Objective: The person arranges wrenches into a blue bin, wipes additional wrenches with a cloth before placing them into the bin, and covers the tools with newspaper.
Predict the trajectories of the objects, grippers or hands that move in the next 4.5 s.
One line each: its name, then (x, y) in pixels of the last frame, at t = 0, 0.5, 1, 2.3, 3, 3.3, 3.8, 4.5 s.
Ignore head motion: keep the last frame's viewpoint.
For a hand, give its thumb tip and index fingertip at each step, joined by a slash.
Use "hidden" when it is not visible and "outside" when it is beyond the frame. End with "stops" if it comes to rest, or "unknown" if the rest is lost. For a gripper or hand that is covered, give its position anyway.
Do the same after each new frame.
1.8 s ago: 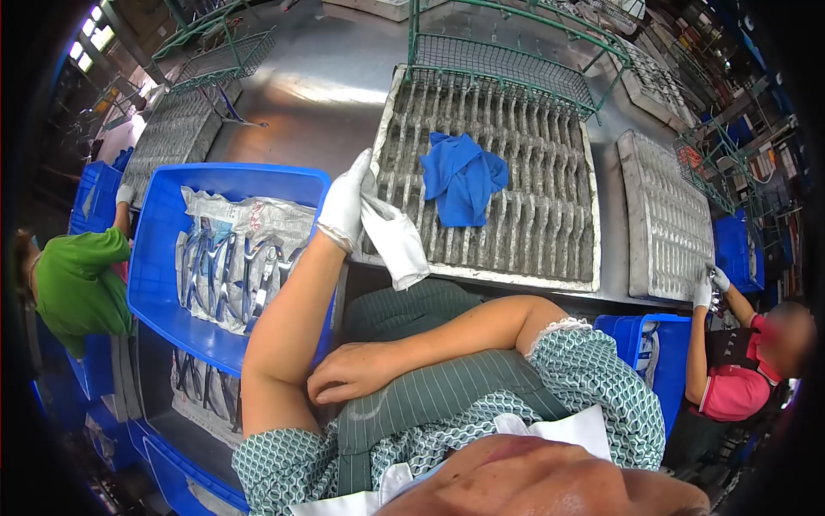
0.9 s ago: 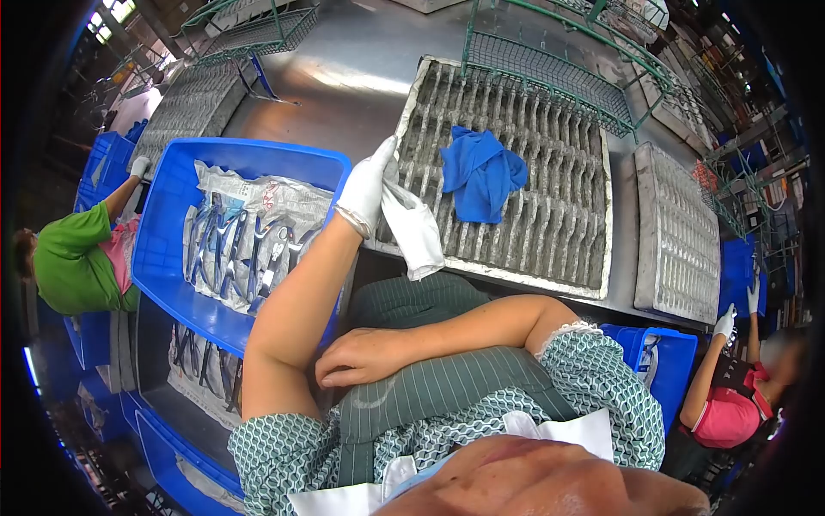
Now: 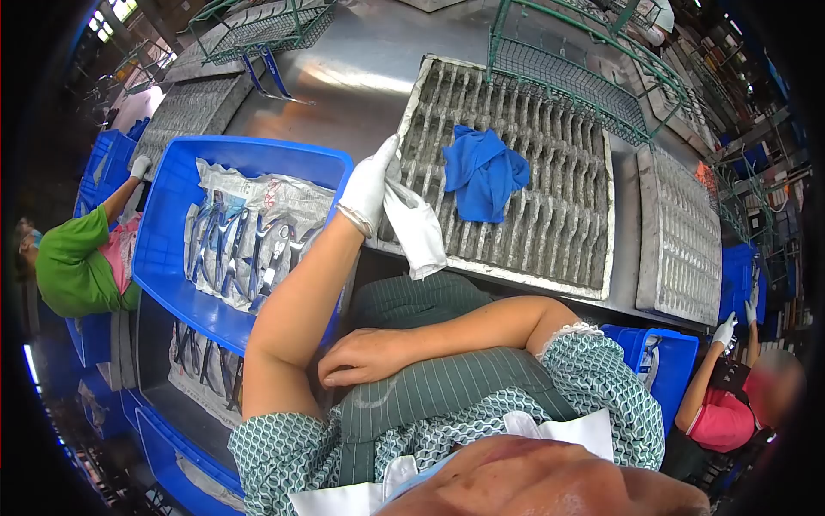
left hand: (395, 137)/(384, 166) (396, 138)/(384, 167) (391, 140)/(395, 161) (392, 133)/(406, 153) (392, 136)/(407, 154) (394, 138)/(409, 154) stops
right hand: (330, 385)/(333, 383) (462, 405)/(419, 408) (487, 461)/(447, 450) (682, 493)/(660, 482) (704, 493)/(716, 462) outside/(619, 515) (664, 507)/(623, 505) (737, 463)/(719, 463)

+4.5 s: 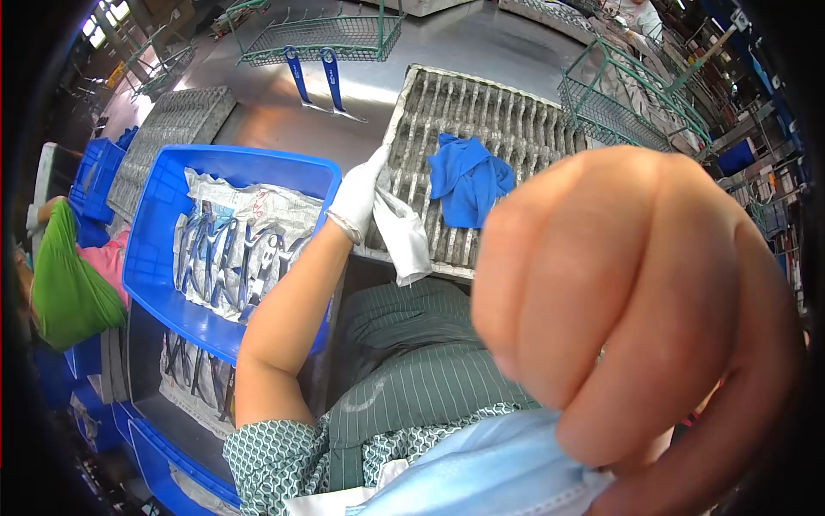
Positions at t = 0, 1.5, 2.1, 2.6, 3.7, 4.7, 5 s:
white work glove: (402, 237) (399, 238) (392, 244) (390, 243) (395, 214) (423, 209) (428, 210)
left hand: (383, 147)/(397, 157) (382, 149)/(385, 167) (374, 155)/(368, 180) (374, 157)/(368, 182) (354, 135)/(348, 166) (442, 239)/(416, 234) (438, 224)/(423, 221)
right hand: (737, 425)/(717, 425) (603, 487)/(593, 487) outside outside (493, 244)/(453, 237) (460, 199)/(430, 200) (447, 219)/(438, 210)

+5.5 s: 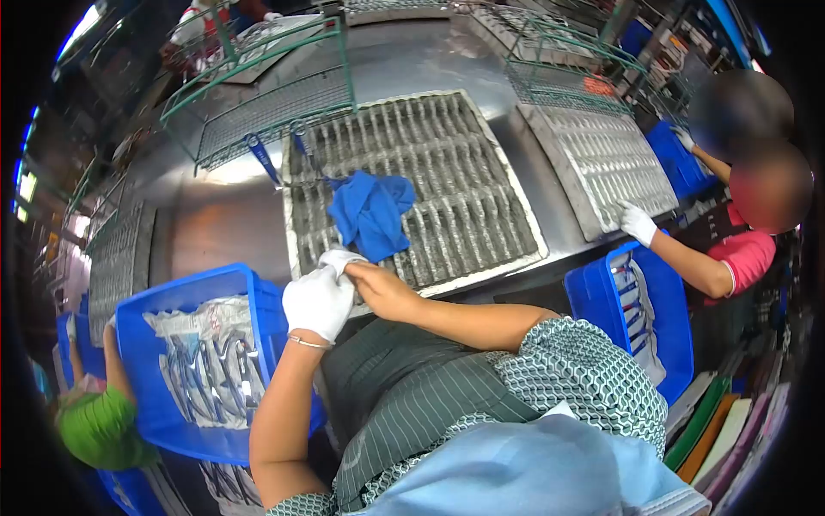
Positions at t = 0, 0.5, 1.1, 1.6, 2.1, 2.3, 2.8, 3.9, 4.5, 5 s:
blue cloth: (370, 212) (370, 212) (370, 212) (370, 212) (370, 212) (370, 212) (370, 212) (370, 212) (335, 234) (349, 264)
left hand: (341, 276)/(333, 283) (382, 297)/(369, 304) (410, 329)/(394, 333) (371, 312)/(361, 314) (372, 311)/(363, 313) (371, 311)/(362, 313) (370, 311)/(360, 311) (365, 307)/(355, 310) (363, 303)/(353, 308) (380, 311)/(372, 317)
right hand: (357, 285)/(337, 272) (330, 253)/(320, 251) (294, 255)/(297, 225) (427, 172)/(428, 164) (470, 183)/(470, 185) (470, 183)/(471, 183) (471, 183)/(472, 182) (419, 170)/(420, 155) (348, 252)/(343, 238) (441, 198)/(438, 198)

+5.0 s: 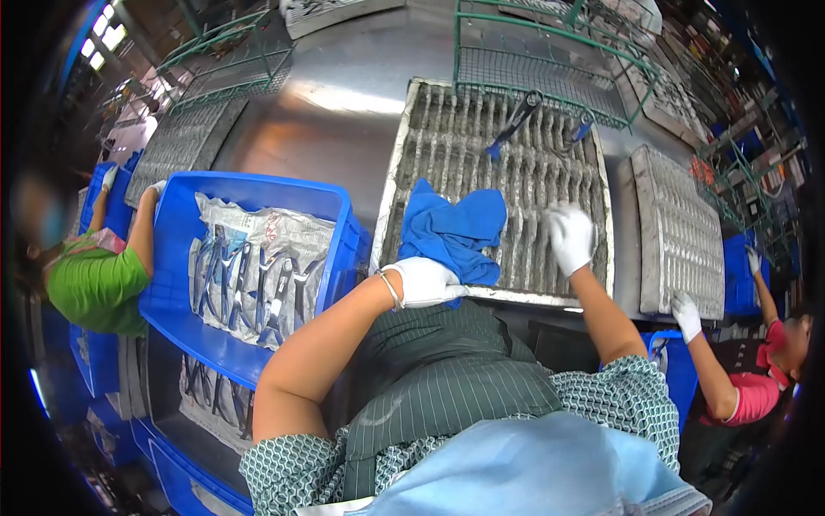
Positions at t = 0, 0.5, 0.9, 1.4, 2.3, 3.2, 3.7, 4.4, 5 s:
right hand: (555, 215)/(550, 212) (583, 233)/(590, 212) (582, 232)/(589, 211) (583, 233)/(589, 211) (582, 234)/(590, 211) stops

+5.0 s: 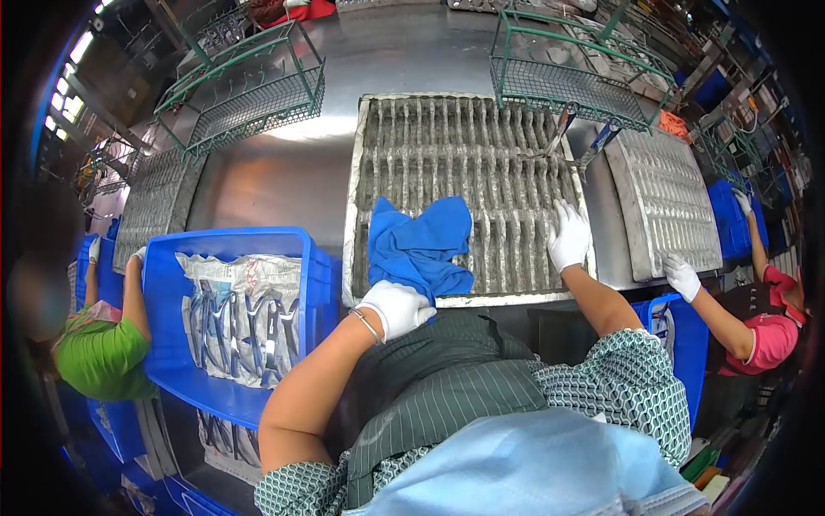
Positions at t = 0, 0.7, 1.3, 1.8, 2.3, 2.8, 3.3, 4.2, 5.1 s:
blue cloth: (418, 248) (417, 246) (412, 250) stops

